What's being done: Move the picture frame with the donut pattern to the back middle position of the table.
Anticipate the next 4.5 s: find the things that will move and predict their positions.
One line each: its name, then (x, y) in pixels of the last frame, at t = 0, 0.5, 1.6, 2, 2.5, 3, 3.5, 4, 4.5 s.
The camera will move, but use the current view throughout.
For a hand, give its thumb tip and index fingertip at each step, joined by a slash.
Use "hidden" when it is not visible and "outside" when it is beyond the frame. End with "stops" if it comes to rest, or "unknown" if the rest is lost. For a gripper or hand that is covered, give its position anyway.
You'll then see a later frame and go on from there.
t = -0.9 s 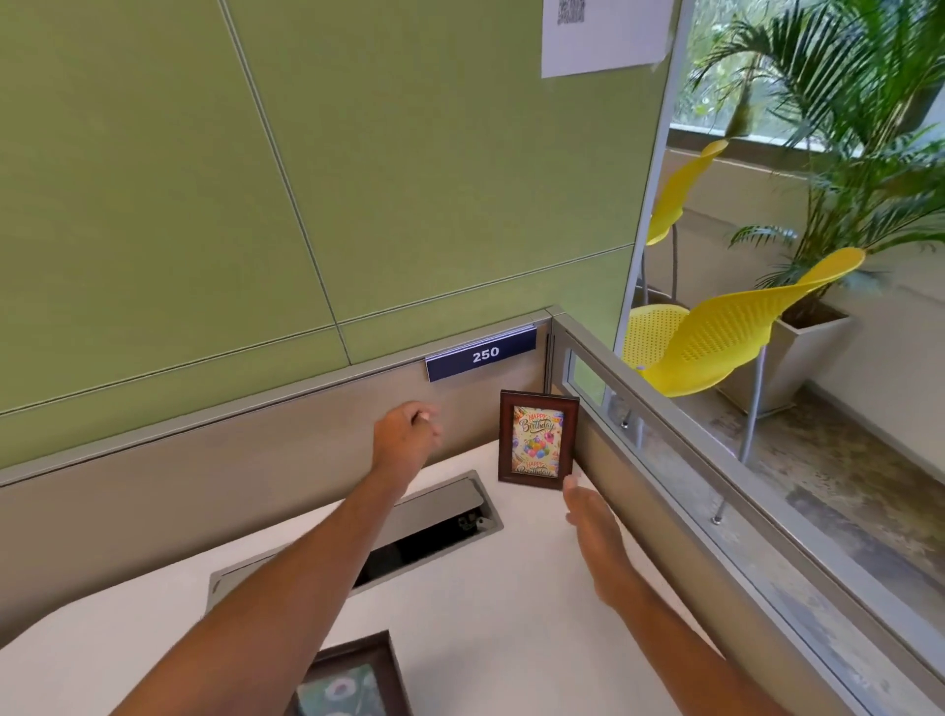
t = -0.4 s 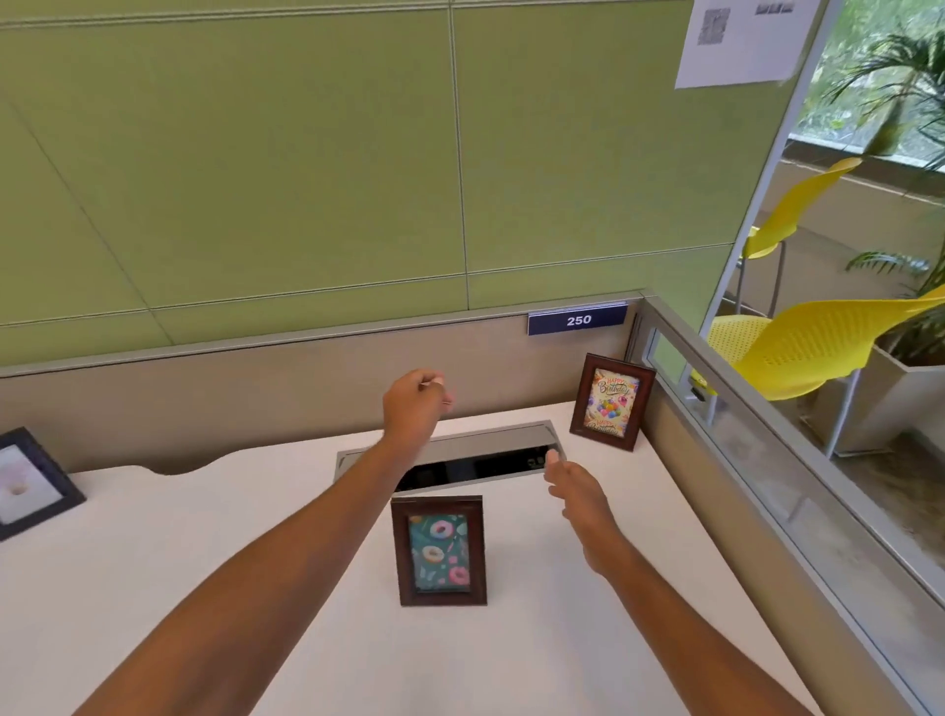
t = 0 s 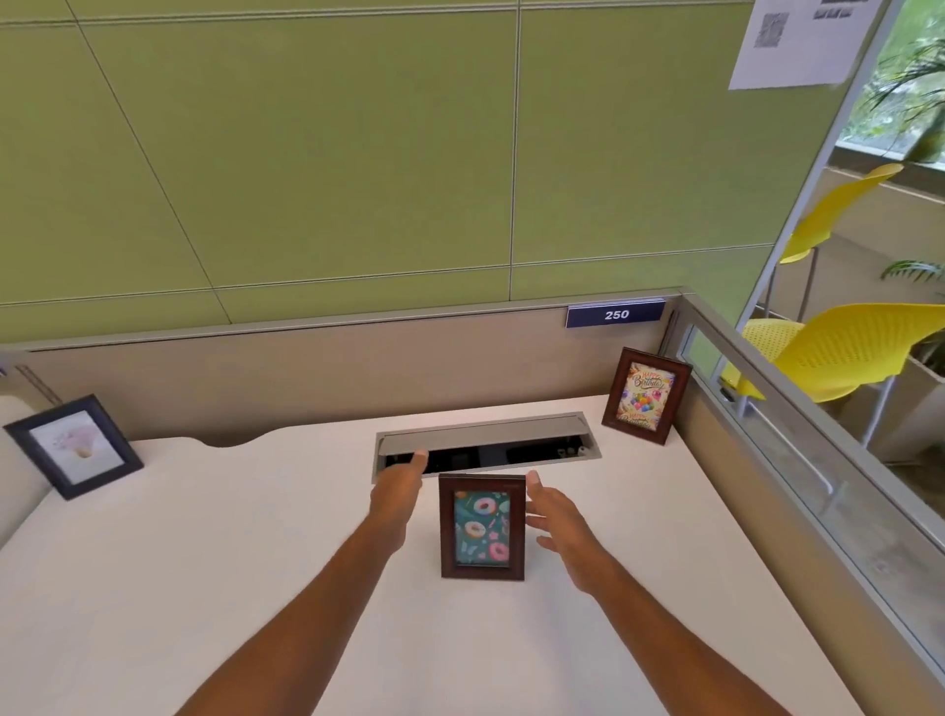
brown picture frame with donut pattern: (483, 527) (484, 529) (435, 539) (371, 512) (307, 479) (295, 455) (309, 434) (339, 424) (344, 429)
left hand: (423, 452)/(423, 478) (431, 473)/(458, 503) (381, 470)/(413, 495) (299, 449)/(333, 473) (224, 417)/(259, 438) (228, 417)/(244, 421) (250, 402)/(261, 405) (283, 393)/(292, 396) (289, 401)/(298, 401)
right hand: (529, 479)/(526, 494) (520, 480)/(509, 500) (461, 459)/(442, 484) (391, 438)/(373, 466) (329, 427)/(305, 454) (316, 408)/(293, 431) (327, 390)/(306, 410) (359, 380)/(339, 399) (364, 386)/(343, 404)

